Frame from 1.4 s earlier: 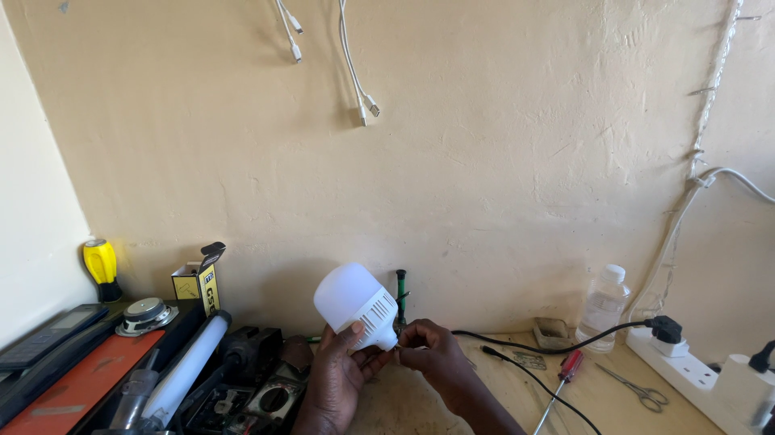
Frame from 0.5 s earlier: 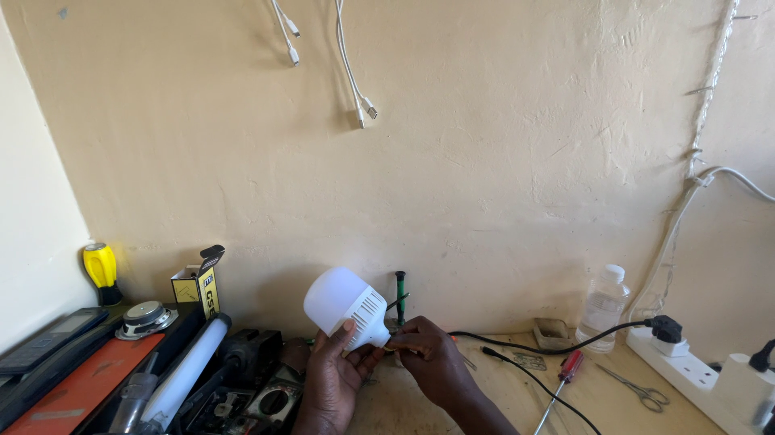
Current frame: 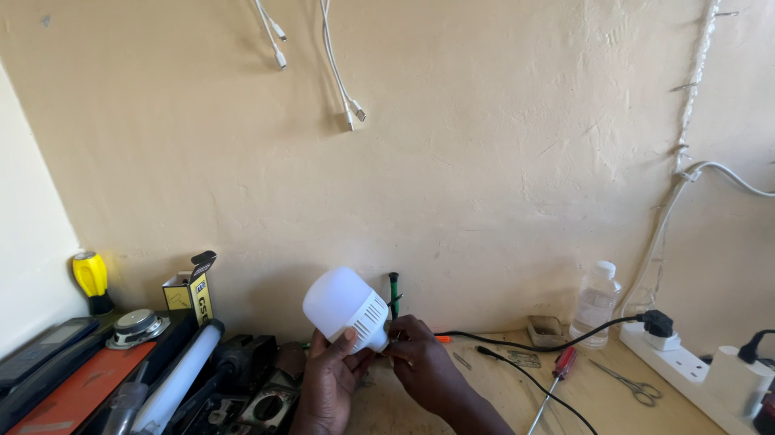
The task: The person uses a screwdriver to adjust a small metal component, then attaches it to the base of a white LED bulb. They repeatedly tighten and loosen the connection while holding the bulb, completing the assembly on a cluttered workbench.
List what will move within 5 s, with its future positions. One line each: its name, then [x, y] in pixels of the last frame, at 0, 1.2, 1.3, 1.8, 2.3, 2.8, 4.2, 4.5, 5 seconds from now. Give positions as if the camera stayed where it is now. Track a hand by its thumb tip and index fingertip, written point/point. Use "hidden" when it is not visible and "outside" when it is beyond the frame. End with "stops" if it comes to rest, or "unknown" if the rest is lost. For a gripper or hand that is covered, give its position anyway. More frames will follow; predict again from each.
right hand: [396, 361]/[377, 351] [397, 349]/[394, 326] [401, 346]/[399, 328] [401, 344]/[394, 333] [397, 351]/[394, 340] [395, 358]/[387, 347] [390, 350]/[394, 356] [388, 349]/[391, 354] [381, 363]/[388, 351]

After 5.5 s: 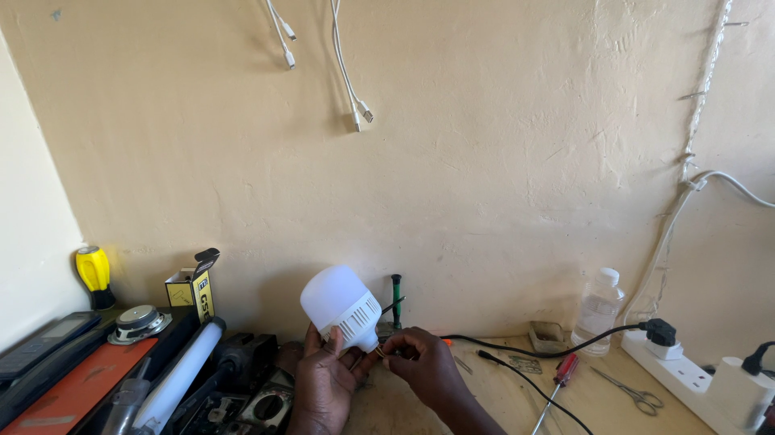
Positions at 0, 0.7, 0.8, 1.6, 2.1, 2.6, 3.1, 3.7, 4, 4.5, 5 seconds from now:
white LED bulb: [341, 308] [338, 305] [339, 305] [337, 309] [337, 309] [342, 311] [348, 309] [349, 304] [349, 302] [352, 302] [360, 298]
left hand: [334, 323]/[333, 309] [324, 321]/[340, 310] [323, 323]/[341, 311] [325, 320]/[346, 319] [321, 320]/[348, 316] [326, 322]/[344, 319] [328, 323]/[346, 315] [370, 341]/[356, 320] [378, 351]/[355, 320] stops
right hand: [386, 362]/[388, 352] [390, 350]/[387, 350] [396, 350]/[391, 343] [388, 355]/[388, 354] [387, 362]/[384, 362] [400, 359]/[393, 354] [388, 368]/[382, 361] [394, 358]/[385, 347] [387, 362]/[380, 352] [385, 366]/[382, 354] [379, 370]/[382, 360]

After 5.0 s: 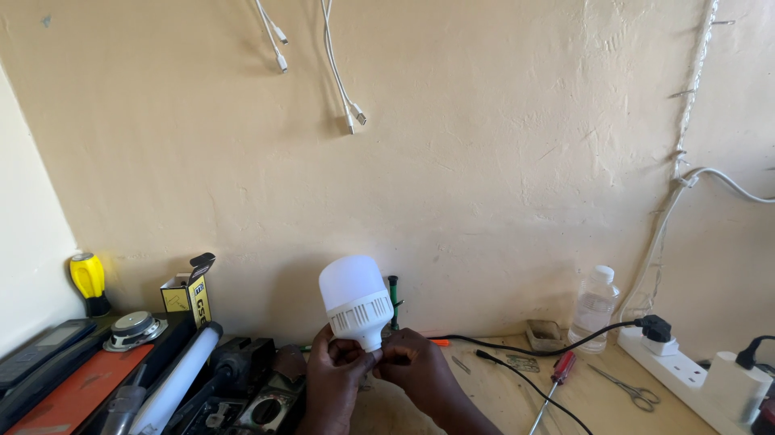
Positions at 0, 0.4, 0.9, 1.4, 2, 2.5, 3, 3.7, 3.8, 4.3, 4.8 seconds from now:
white LED bulb: [356, 300] [350, 299] [350, 298] [350, 295] [368, 295] [381, 304] [391, 310] [407, 315] [408, 316] [404, 316] [401, 315]
small metal bulb base cap: hidden hidden hidden [392, 355] [377, 357] [373, 362] [381, 368] stops
left hand: [373, 352]/[349, 323] [364, 351]/[340, 325] [363, 348]/[336, 324] [360, 349]/[327, 324] [363, 348]/[333, 319] [365, 351]/[339, 326] [374, 356]/[358, 333] [373, 353]/[354, 331] [374, 353]/[354, 331] stops
right hand: [375, 371]/[378, 362] [374, 370]/[376, 364] [420, 344]/[413, 327] [394, 370]/[397, 347] [378, 372]/[381, 347] [378, 360]/[375, 362] [392, 364]/[386, 361] [399, 366]/[396, 363] [401, 365]/[396, 363] [398, 367]/[393, 357] [405, 359]/[397, 359]

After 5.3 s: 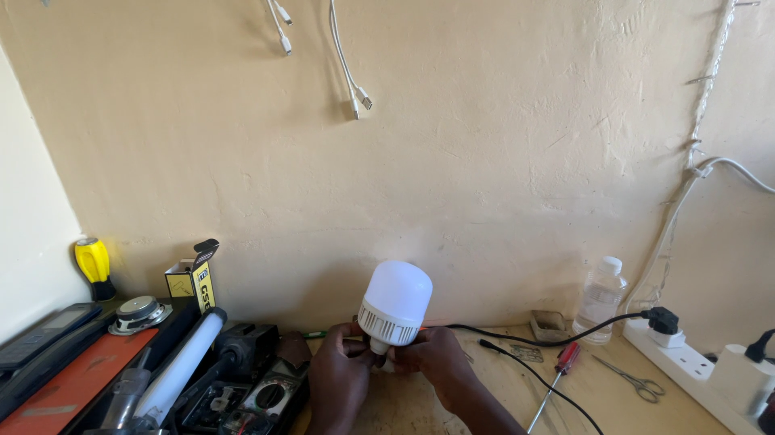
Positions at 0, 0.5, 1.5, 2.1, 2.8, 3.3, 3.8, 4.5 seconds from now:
white LED bulb: [395, 304] [401, 305] [381, 311] [360, 293] [336, 314] [328, 317] [325, 318] [377, 310]
small metal bulb base cap: [380, 360] [388, 359] hidden [394, 336] [390, 335] [384, 341] [378, 342] [397, 371]
left hand: [377, 349]/[362, 333] [381, 351]/[369, 333] [398, 358]/[379, 323] [372, 324]/[397, 327] [387, 340]/[393, 323] [378, 341]/[381, 326] [378, 341]/[377, 332] [396, 376]/[398, 363]
right hand: [395, 351]/[391, 347] [399, 354]/[398, 353] [394, 358]/[393, 350] [403, 323]/[408, 325] [396, 334]/[398, 332] [395, 344]/[391, 338] [390, 348]/[384, 340] [403, 305]/[389, 317]

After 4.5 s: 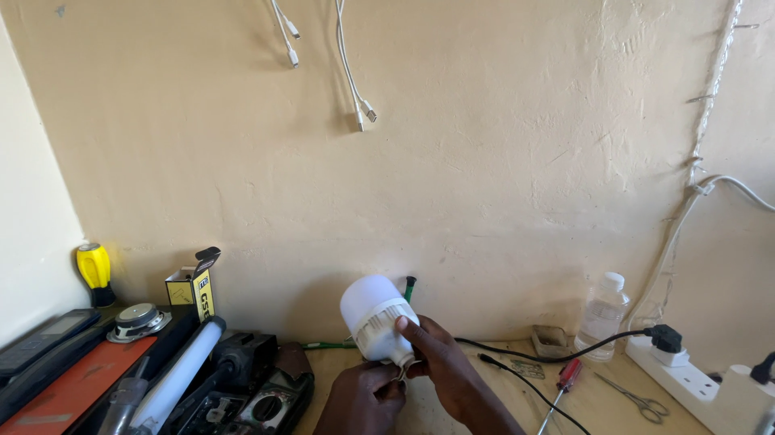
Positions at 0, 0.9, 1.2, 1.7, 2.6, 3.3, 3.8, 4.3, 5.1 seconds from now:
white LED bulb: [380, 320] [417, 300] [419, 298] [416, 298] [411, 304] stops
small metal bulb base cap: [398, 383] [382, 356] [385, 352] [385, 355] [383, 357] [379, 357] [375, 360] [381, 358] [381, 357]
left hand: [397, 388]/[400, 376] [369, 354]/[383, 340] [373, 350]/[383, 336] [371, 347]/[385, 339] [371, 349]/[386, 339] [378, 351]/[382, 339] [376, 346]/[382, 346] [371, 346]/[385, 347] [371, 351]/[386, 344]
right hand: [407, 316]/[392, 328] [401, 338]/[426, 299] [400, 340]/[429, 297] [399, 338]/[430, 300] [386, 338]/[431, 309] stops

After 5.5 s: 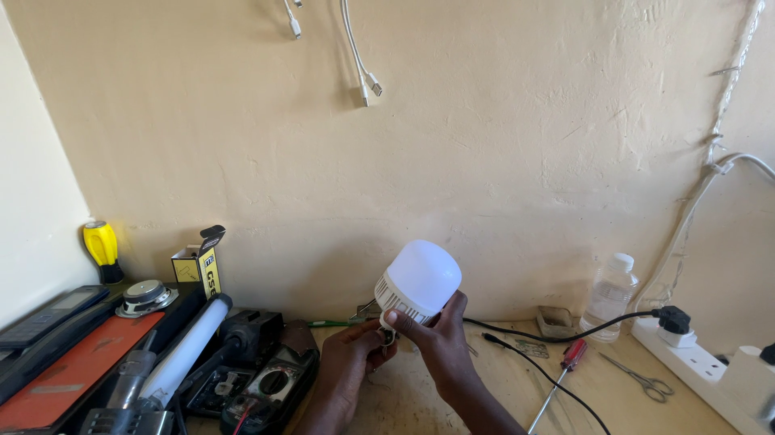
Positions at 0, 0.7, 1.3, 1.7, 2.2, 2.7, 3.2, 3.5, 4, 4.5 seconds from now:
left hand: [376, 334]/[387, 324] [377, 336]/[383, 328] [374, 331]/[381, 326] [372, 336]/[377, 329] [372, 335]/[376, 328] [367, 326]/[378, 322] [355, 324]/[380, 321] [360, 323]/[381, 321] [357, 328]/[381, 319] [368, 328]/[386, 313]
right hand: [392, 310]/[432, 293] [381, 320]/[425, 293] [383, 318]/[424, 294] [380, 321]/[424, 295] [380, 322]/[421, 290] [386, 317]/[428, 293] [387, 316]/[428, 293] [388, 316]/[429, 293] [389, 314]/[429, 291] [399, 304]/[434, 290]

